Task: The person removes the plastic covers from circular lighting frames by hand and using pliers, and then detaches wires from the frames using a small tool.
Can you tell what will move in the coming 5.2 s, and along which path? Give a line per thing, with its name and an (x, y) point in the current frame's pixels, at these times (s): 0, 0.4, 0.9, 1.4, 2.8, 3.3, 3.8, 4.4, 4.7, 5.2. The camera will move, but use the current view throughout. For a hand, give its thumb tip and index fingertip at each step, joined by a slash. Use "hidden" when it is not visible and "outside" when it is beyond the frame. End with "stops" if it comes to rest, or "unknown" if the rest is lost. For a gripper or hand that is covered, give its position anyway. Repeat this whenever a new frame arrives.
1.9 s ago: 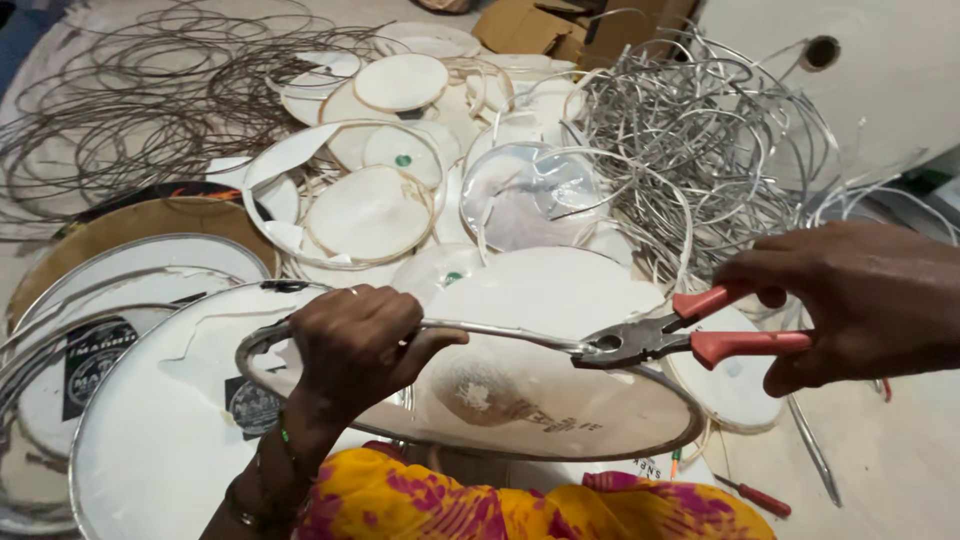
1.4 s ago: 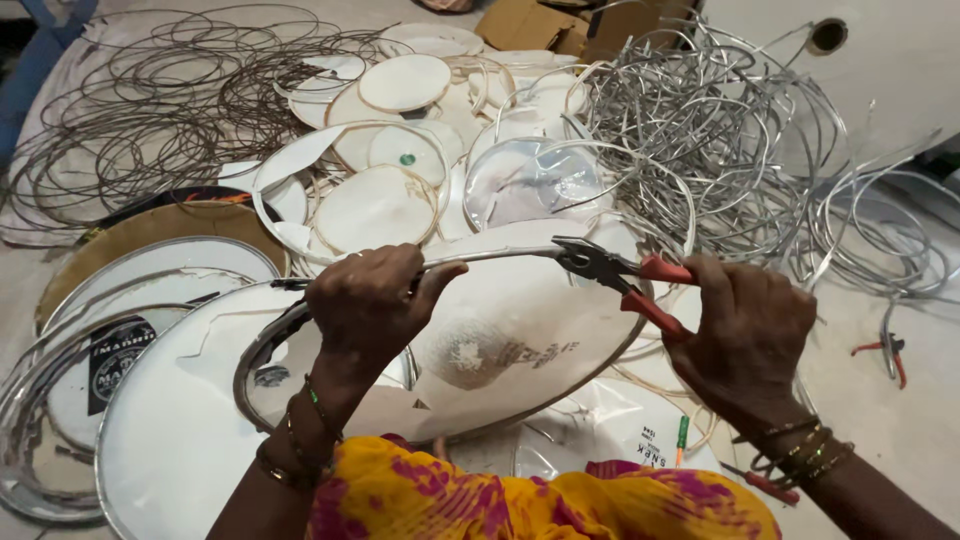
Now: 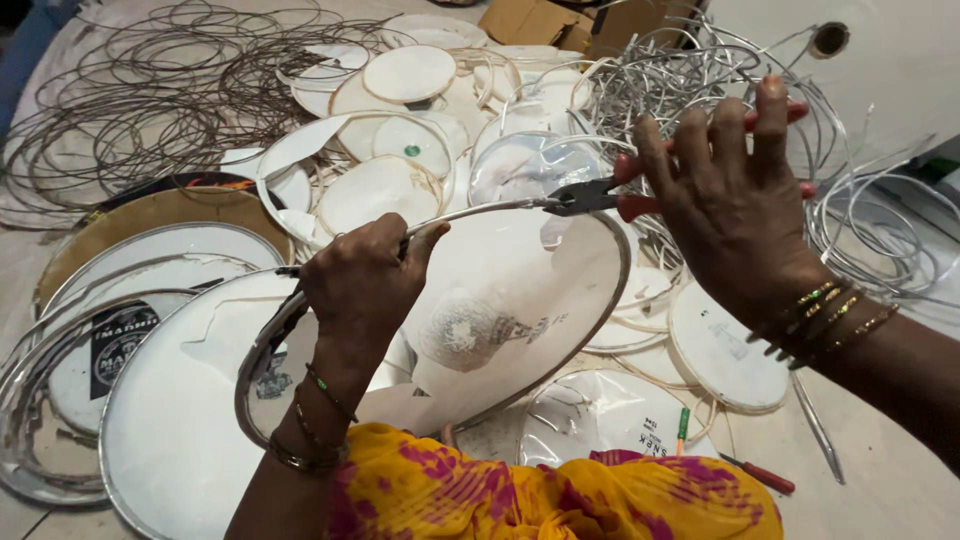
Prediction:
circular metal frame with torn plastic cover: (438, 322) (439, 325) (437, 327) (444, 328) (446, 336) (443, 335) (445, 328) (421, 350) (435, 378) (438, 380)
red-handled pliers: (618, 193) (625, 191) (620, 209) (632, 211) (629, 215) (635, 214) (629, 222) (602, 253) (624, 291) (610, 286)
left hand: (442, 228)/(395, 259) (447, 232)/(397, 264) (450, 230)/(404, 259) (463, 234)/(415, 263) (481, 241)/(430, 268) (477, 241)/(428, 266) (474, 230)/(425, 257) (407, 280)/(351, 306) (399, 319)/(336, 335) (392, 313)/(334, 333)
right hand: (677, 187)/(652, 111) (671, 178)/(659, 104) (646, 217)/(689, 182) (638, 233)/(698, 191) (673, 236)/(647, 228) (685, 237)/(667, 234) (683, 244)/(683, 225) (664, 284)/(700, 216) (730, 320)/(684, 247) (671, 346)/(651, 239)

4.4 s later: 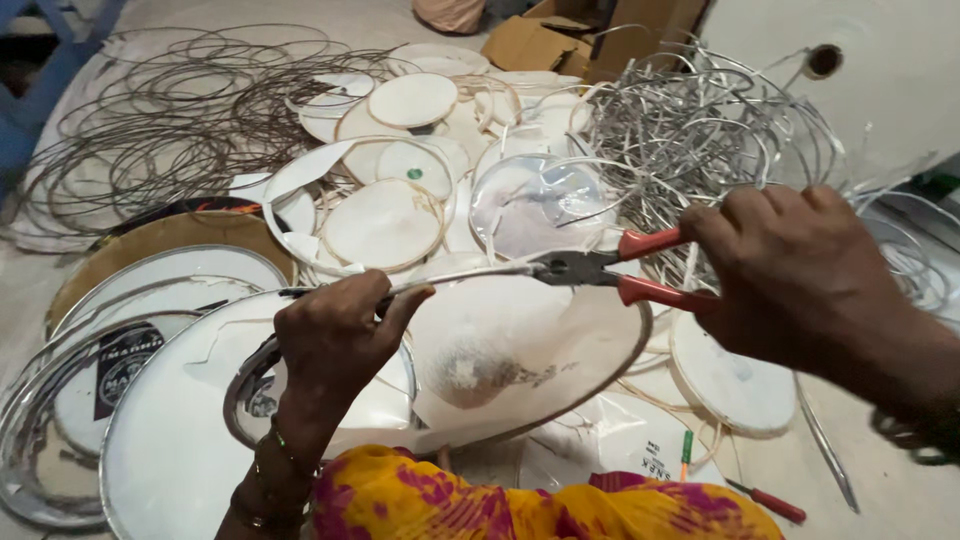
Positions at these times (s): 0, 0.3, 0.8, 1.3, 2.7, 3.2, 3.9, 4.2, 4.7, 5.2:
circular metal frame with torn plastic cover: (442, 360) (456, 388) (458, 389) (456, 379) (380, 337) (385, 230) (437, 287) (404, 302) (470, 297) (486, 288)
red-handled pliers: (618, 268) (640, 305) (626, 301) (604, 300) (625, 333) (618, 361) (601, 363) (598, 361) (614, 441) (637, 461)
left hand: (430, 292)/(376, 316) (422, 329)/(362, 343) (415, 324)/(360, 341) (408, 306)/(358, 328) (258, 248)/(231, 283) (385, 324)/(390, 305) (531, 387)/(532, 378) (395, 284)/(333, 261) (468, 222)/(416, 187) (506, 234)/(476, 191)
right hand: (679, 299)/(715, 234) (745, 335)/(699, 264) (686, 361)/(666, 255) (632, 339)/(663, 267) (661, 373)/(664, 390) (643, 421)/(601, 372) (635, 424)/(613, 373) (636, 427)/(597, 372) (649, 495)/(596, 440) (685, 513)/(606, 475)

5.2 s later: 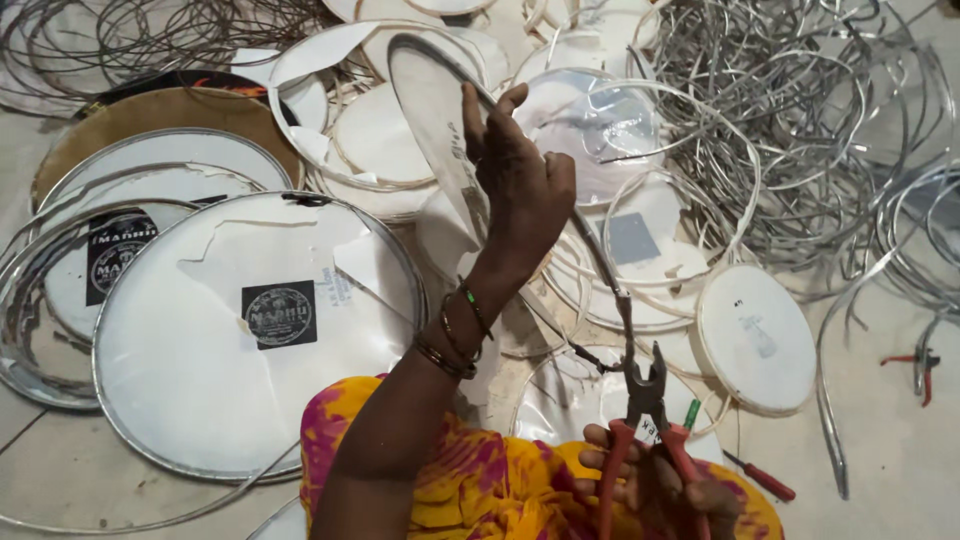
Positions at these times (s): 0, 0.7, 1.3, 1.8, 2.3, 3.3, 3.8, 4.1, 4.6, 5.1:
circular metal frame with torn plastic cover: (513, 218) (489, 231) (498, 239) (503, 237) (512, 239) (466, 226) (482, 221) (519, 230) (525, 230) (544, 221)
red-handled pliers: (646, 424) (582, 452) (557, 457) (553, 444) (554, 437) (533, 498) (647, 500) (910, 504) outside outside
left hand: (548, 154)/(520, 93) (500, 247)/(476, 155) (507, 270)/(498, 190) (514, 266)/(501, 188) (518, 218)/(512, 152) (398, 161)/(367, 123) (448, 154)/(419, 117) (515, 187)/(461, 107) (495, 248)/(471, 164) (550, 187)/(472, 117)
right hand: (689, 489)/(609, 430) (624, 519)/(554, 457) (606, 526)/(537, 478) (582, 516)/(526, 467) (542, 467)/(498, 439) (512, 539)/(477, 493) (615, 537)/(582, 494) (838, 516)/(850, 488) outside (678, 439)/(676, 428)

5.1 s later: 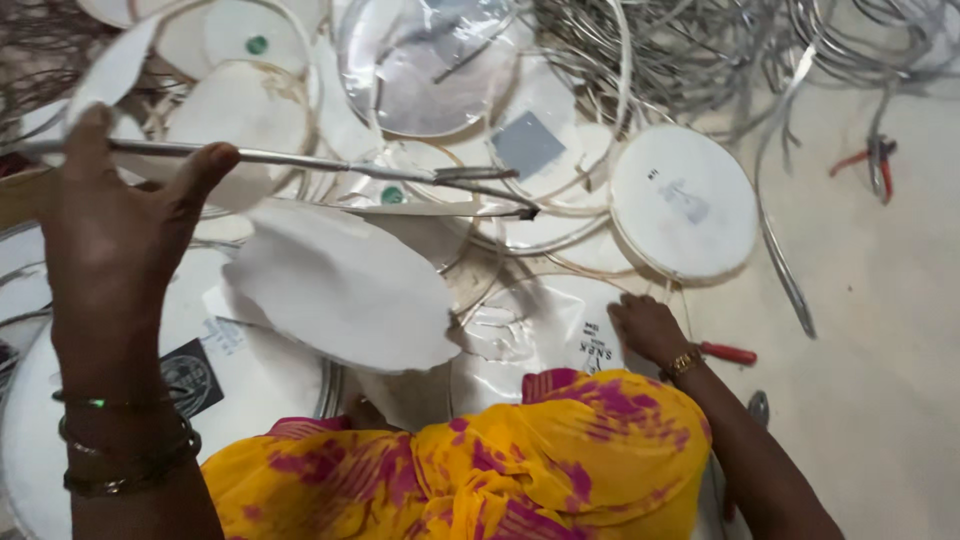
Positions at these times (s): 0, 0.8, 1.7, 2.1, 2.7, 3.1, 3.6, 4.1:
circular metal frame with torn plastic cover: (285, 195) (254, 203) (338, 312) (329, 306) (336, 335) (284, 358) (289, 388) (297, 428)
small green and orange screwdriver: hidden hidden (330, 169) (381, 200) (441, 223) (445, 214) (454, 269) (366, 287)
left hand: (241, 159)/(103, 111) (214, 136)/(177, 157) (335, 238)/(338, 245) (444, 338)/(420, 308) (39, 262)/outside (103, 213)/(72, 151) (97, 280)/(17, 255) (97, 328)/(83, 322)
right hand: (621, 323)/(617, 313) (614, 345)/(612, 334) (347, 188)/(349, 175) (413, 213)/(407, 200) (474, 235)/(475, 243) (476, 237)/(470, 238) (482, 293)/(472, 280) (449, 295)/(437, 220)

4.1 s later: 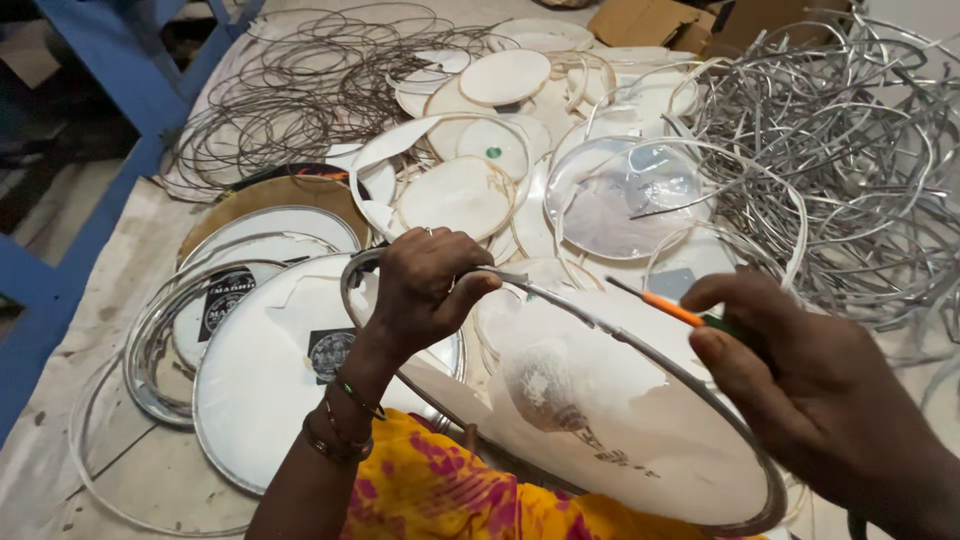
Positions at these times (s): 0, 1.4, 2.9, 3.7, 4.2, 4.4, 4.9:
circular metal frame with torn plastic cover: (562, 390) (537, 382) (534, 375) (521, 388) (530, 402) (537, 398) (515, 348)
small green and orange screwdriver: (690, 316) (578, 310) (581, 282) (573, 313) (546, 323) (568, 289) (530, 254)
left hand: (504, 279)/(481, 274) (509, 266)/(489, 276) (511, 263)/(482, 273) (488, 284)/(466, 292) (479, 278)/(461, 294) (487, 270)/(468, 284) (493, 219)/(478, 240)
right hand: (705, 351)/(705, 308) (598, 354)/(596, 311) (604, 307)/(591, 279) (594, 314)/(570, 319) (569, 317)/(546, 338) (581, 289)/(564, 290) (539, 277)/(539, 260)

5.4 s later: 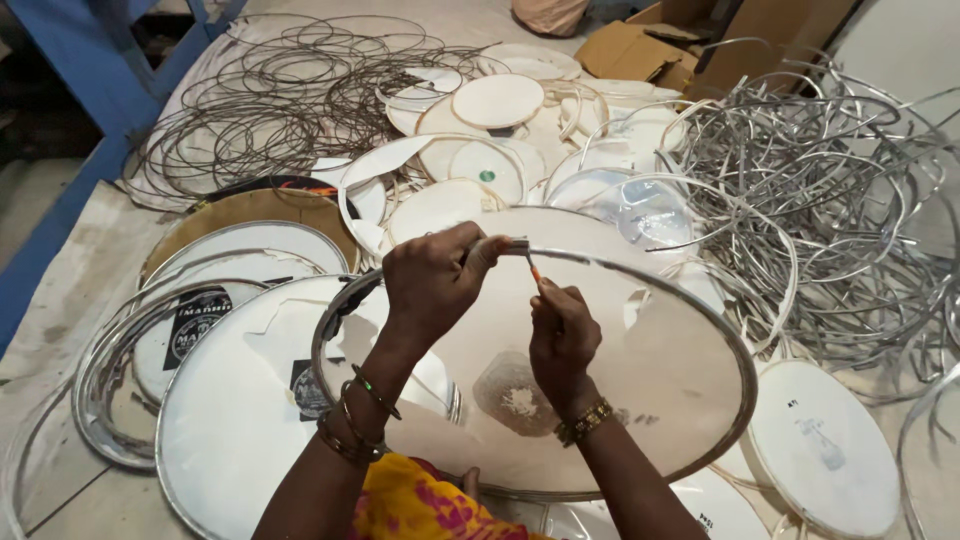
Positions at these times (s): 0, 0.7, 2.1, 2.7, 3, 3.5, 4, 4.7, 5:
circular metal frame with torn plastic cover: (534, 372) (539, 396) (545, 400) (556, 406) (556, 404) (557, 417) (545, 373) (542, 368) (540, 364)
small green and orange screwdriver: (537, 278) (621, 325) (558, 317) (547, 305) (543, 309) (545, 300) (545, 261) (525, 268) (535, 257)
left hand: (507, 239)/(483, 258) (507, 303)/(468, 294) (508, 318)/(466, 307) (494, 322)/(469, 306) (493, 318)/(463, 299) (493, 314)/(465, 303) (514, 256)/(487, 252) (502, 251)/(475, 254) (503, 251)/(472, 254)
right hand: (536, 296)/(543, 284) (647, 365)/(648, 322) (589, 353)/(580, 318) (569, 324)/(540, 294) (560, 326)/(535, 306) (560, 309)/(534, 287) (557, 291)/(550, 259) (522, 292)/(526, 260) (563, 284)/(542, 254)

